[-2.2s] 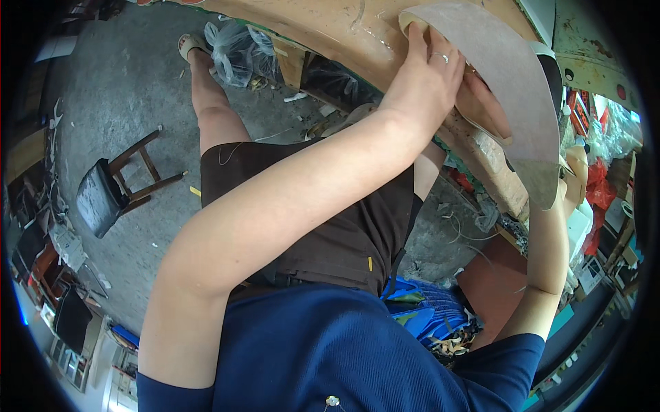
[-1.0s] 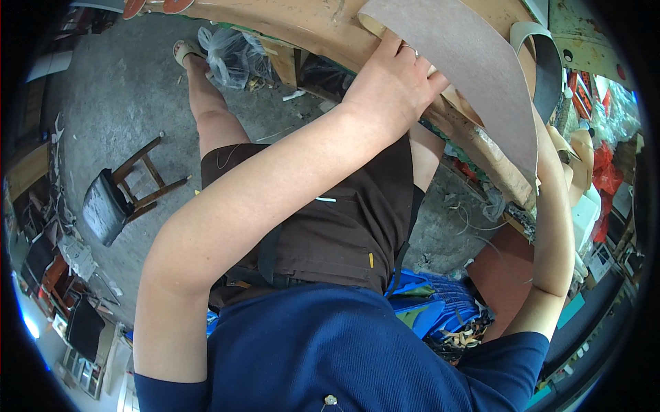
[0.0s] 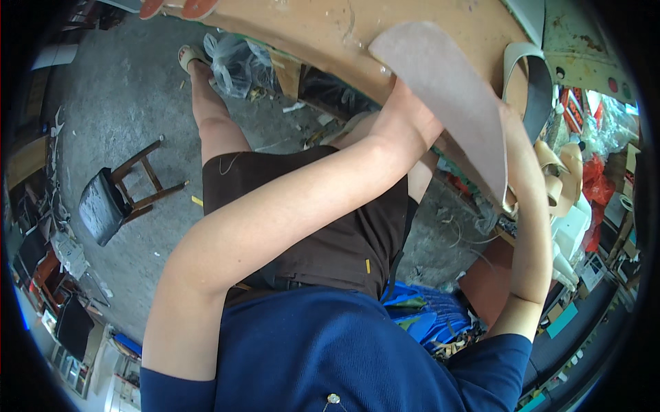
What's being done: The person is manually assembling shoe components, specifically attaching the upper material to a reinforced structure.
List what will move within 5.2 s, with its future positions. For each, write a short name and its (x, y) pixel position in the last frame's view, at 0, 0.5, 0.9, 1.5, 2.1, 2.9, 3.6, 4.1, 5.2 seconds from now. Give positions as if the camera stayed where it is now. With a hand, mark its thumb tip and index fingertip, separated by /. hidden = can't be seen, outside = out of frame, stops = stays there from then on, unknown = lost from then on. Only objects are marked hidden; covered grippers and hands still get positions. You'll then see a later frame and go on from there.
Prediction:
pale pink shoe upper with tan lining: (454, 98) (398, 135) (421, 124) (412, 117) (406, 120) (436, 97) (427, 80) (411, 94) (382, 76)
left hand: (443, 105)/(457, 82) (414, 85)/(431, 45) (384, 118)/(382, 49) (429, 44)/(424, 57) (437, 52)/(436, 67) (469, 21)/(452, 25) (392, 150)/(365, 75) (377, 66)/(419, 37) (374, 95)/(368, 44)
right hand: (465, 117)/(475, 102) (446, 83)/(452, 71) (461, 95)/(483, 54) (448, 73)/(471, 62) (445, 85)/(458, 77) (449, 132)/(465, 119) (457, 59)/(462, 41) (433, 86)/(442, 83) (410, 66)/(420, 80)

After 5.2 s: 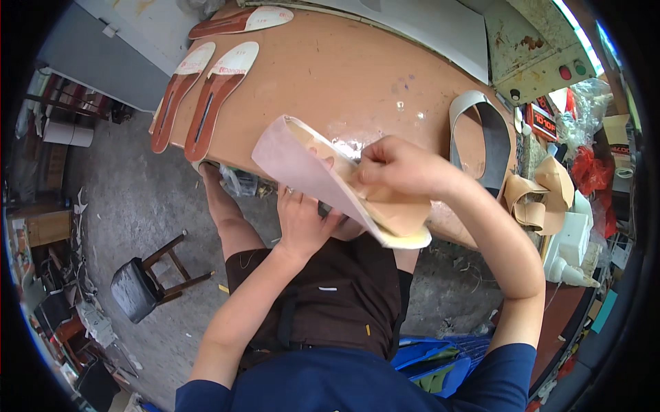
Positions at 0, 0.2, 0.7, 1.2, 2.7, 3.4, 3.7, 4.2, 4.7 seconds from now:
pale pink shoe upper with tan lining: (340, 185) (338, 207) (335, 208) (331, 211) (341, 194) (378, 196) (370, 202) (369, 196) (374, 198)
left hand: (341, 199)/(324, 162) (340, 199)/(316, 156) (342, 201)/(316, 157) (338, 208)/(334, 167) (325, 207)/(316, 147) (366, 177)/(350, 113) (348, 184)/(368, 128) (350, 187)/(370, 136) (347, 162)/(336, 143)
right hand: (357, 173)/(372, 179) (349, 177)/(373, 185) (371, 202)/(392, 209) (373, 205)/(389, 212) (401, 193)/(413, 174) (396, 144)/(393, 133) (388, 156)/(390, 144) (393, 196)/(392, 185) (387, 163)/(399, 151)

